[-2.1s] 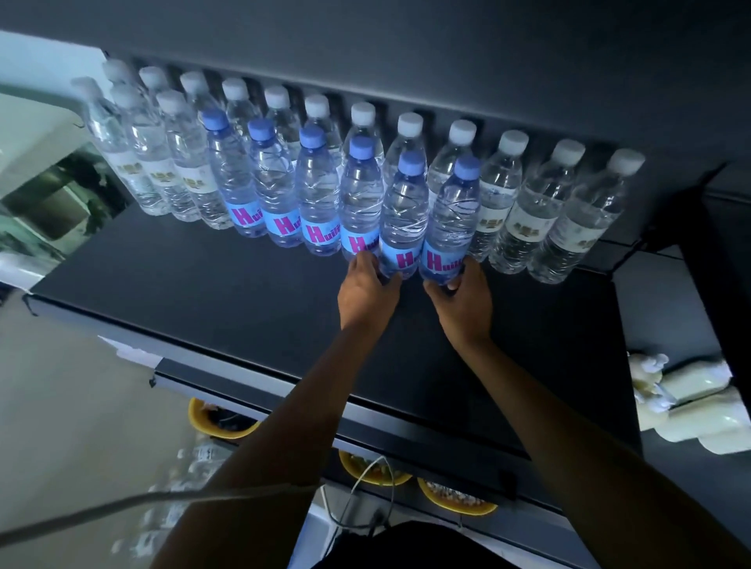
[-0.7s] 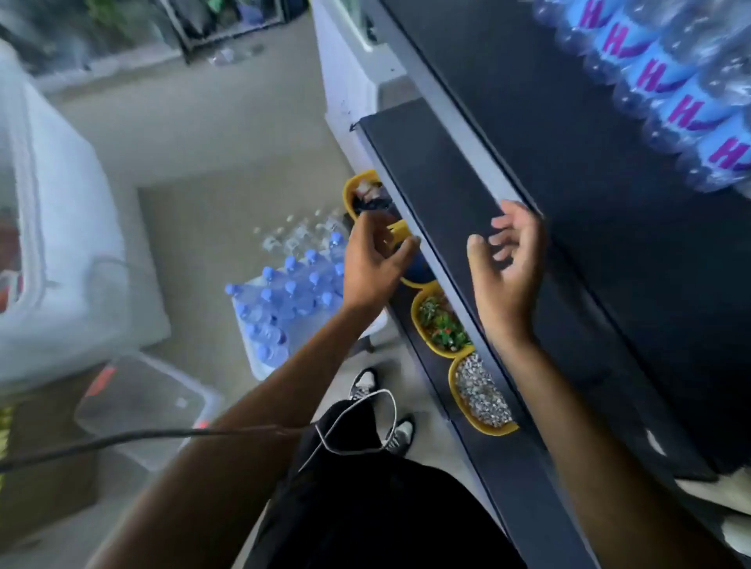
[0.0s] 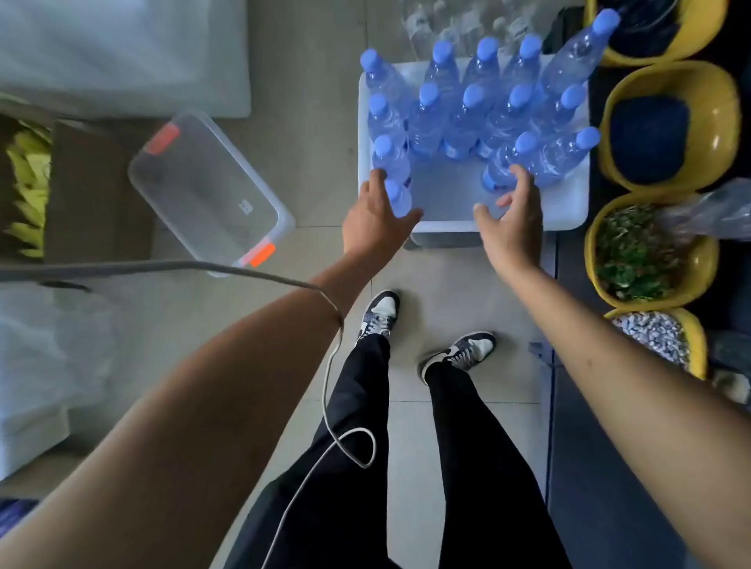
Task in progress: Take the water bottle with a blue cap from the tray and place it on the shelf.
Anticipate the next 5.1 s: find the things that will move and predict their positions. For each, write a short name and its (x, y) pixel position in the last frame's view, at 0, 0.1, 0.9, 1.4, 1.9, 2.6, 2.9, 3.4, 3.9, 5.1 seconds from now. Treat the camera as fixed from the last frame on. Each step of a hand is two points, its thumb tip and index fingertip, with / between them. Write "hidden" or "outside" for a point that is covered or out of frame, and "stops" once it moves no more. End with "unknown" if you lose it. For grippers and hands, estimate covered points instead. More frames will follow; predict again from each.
blue-capped water bottle: (398, 197) (398, 197) (443, 152) (492, 117) (630, 2) hidden hidden hidden hidden hidden
blue-capped water bottle: (508, 163) (508, 163) (510, 151) (514, 172) (688, 100) hidden hidden hidden hidden hidden
left hand: (418, 207)/(389, 178) (415, 196)/(395, 168) (449, 135)/(435, 121) (479, 105)/(490, 93) outside unknown
right hand: (484, 204)/(517, 168) (491, 176)/(537, 139) (529, 146)/(556, 153) (531, 158)/(551, 160) (735, 84)/outside unknown

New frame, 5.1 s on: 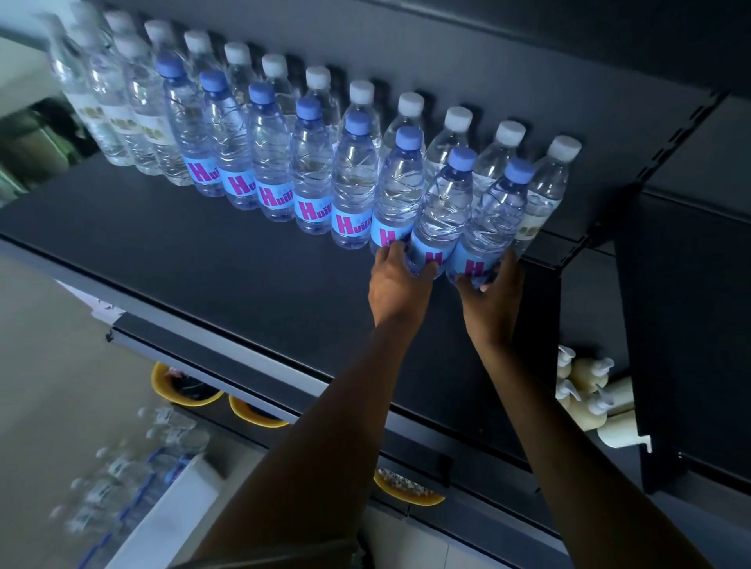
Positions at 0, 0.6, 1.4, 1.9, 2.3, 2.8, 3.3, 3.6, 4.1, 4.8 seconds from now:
blue-capped water bottle: hidden hidden hidden (136, 482) (136, 482) (136, 482) (149, 490) (146, 493) (141, 493) (157, 507)
white plastic tray: (170, 516) (170, 516) (170, 516) (170, 516) (170, 516) (175, 530) (185, 536) (187, 541) (170, 538) (166, 533)
left hand: (432, 265)/(411, 252) (423, 283)/(414, 272) (19, 487)/(33, 496) (83, 550)/(78, 566) (119, 530)/(86, 552) (104, 543)/outside (107, 548)/outside (109, 553)/outside (90, 562)/outside outside
right hand: (458, 279)/(500, 246) (445, 291)/(497, 265) (68, 490)/(80, 468) (111, 528)/(118, 514) (146, 502)/(162, 454) (149, 490)/(190, 462) (161, 496)/(205, 470) (167, 492)/(204, 481) (169, 496)/(192, 471) (184, 511)/(187, 478)

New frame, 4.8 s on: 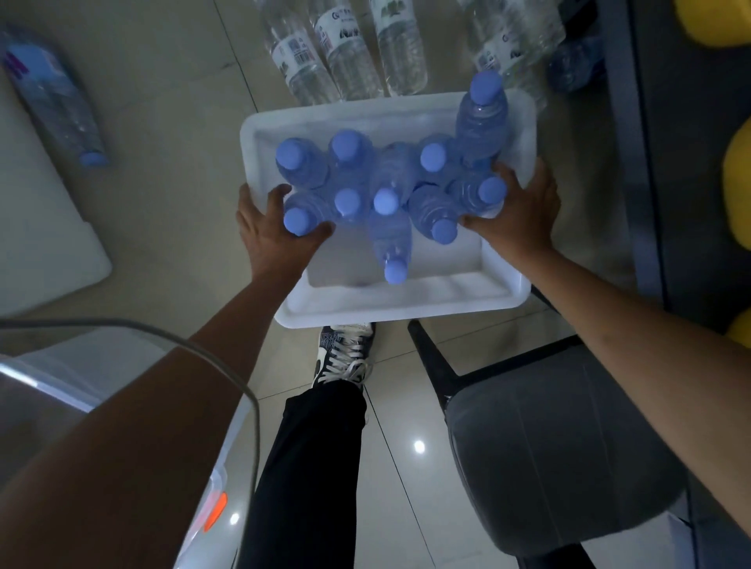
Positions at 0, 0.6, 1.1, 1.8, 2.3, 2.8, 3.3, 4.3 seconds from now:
blue-capped water bottle: (305, 215) (286, 208) hidden hidden hidden hidden hidden hidden
blue-capped water bottle: (475, 194) (520, 183) hidden hidden hidden hidden hidden hidden
left hand: (332, 227)/(288, 194) (311, 204)/(287, 190) unknown
right hand: (456, 219)/(491, 166) (488, 204)/(508, 174) unknown

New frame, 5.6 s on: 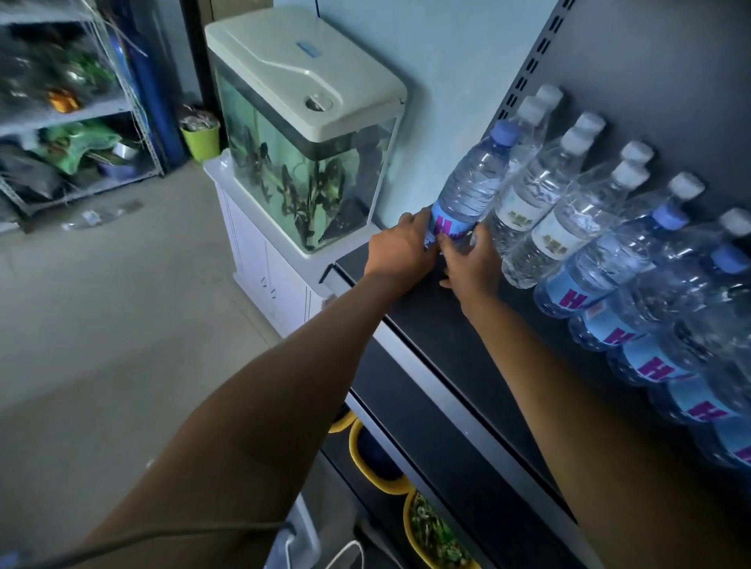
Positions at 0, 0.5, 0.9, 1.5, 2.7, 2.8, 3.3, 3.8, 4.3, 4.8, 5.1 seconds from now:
blue-capped water bottle: hidden hidden hidden (228, 568) outside (226, 564) (309, 476) (556, 366) (544, 343) (537, 311) (530, 276)
blue-capped water bottle: hidden hidden hidden (244, 548) (250, 564) (255, 553) (400, 534) (688, 454) (662, 412) (644, 376) (636, 359)
left hand: (438, 235)/(424, 217) (424, 249)/(405, 229) (268, 452)/(245, 440) outside (233, 556)/(221, 553) (230, 542)/(216, 536) (359, 428)/(323, 394) (640, 316)/(605, 295) (659, 291)/(590, 270) (512, 383)/(483, 336) (511, 335)/(472, 303)
right hand: (437, 235)/(457, 233) (437, 271)/(454, 260) (346, 449)/(344, 424) outside/(284, 559) (252, 541)/(263, 528) (253, 528)/(266, 514) (430, 418)/(450, 405) (700, 352)/(703, 346) (705, 366)/(717, 317) (633, 382)/(672, 355) (622, 378)/(665, 344)

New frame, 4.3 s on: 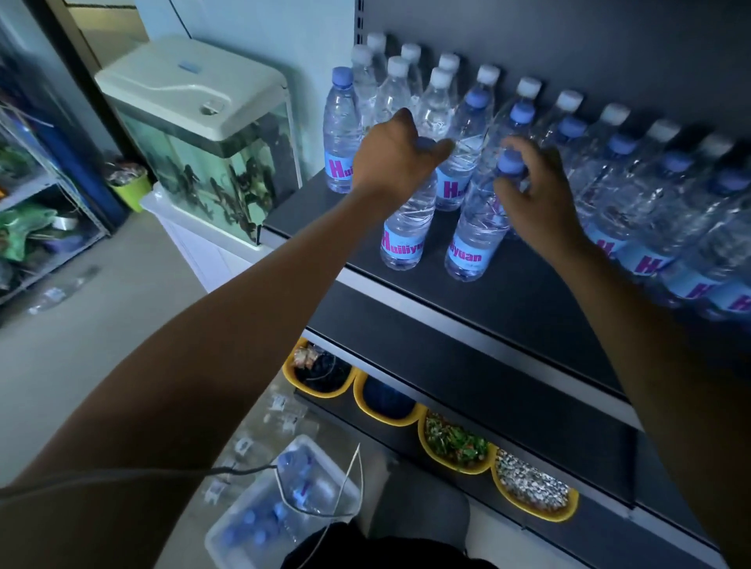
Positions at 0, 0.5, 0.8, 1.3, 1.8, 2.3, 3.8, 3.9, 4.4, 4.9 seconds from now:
blue-capped water bottle: (410, 211) (414, 200) (405, 178) (393, 164) (387, 150) (381, 145) hidden hidden hidden hidden
blue-capped water bottle: (482, 219) (477, 207) (476, 201) (444, 182) (427, 162) (420, 158) hidden hidden hidden hidden
blue-capped water bottle: (289, 525) (289, 525) (289, 525) (289, 525) (289, 525) (289, 525) (289, 525) (289, 525) (287, 512) (285, 507)
left hand: (451, 141)/(412, 146) (414, 258)/(389, 236) (408, 228)/(375, 217) (392, 215)/(365, 207) (384, 202)/(358, 204) (377, 200)/(354, 201) (310, 540)/(292, 554) (310, 535)/(294, 550) (315, 527)/(312, 533) (298, 516)/(302, 527)
right hand: (501, 181)/(507, 150) (483, 219)/(502, 191) (483, 223)/(502, 188) (432, 242)/(447, 210) (406, 220)/(431, 208) (417, 222)/(425, 226) (330, 520)/(331, 497) (326, 522)/(329, 498) (316, 528)/(323, 524) (318, 499)/(330, 499)

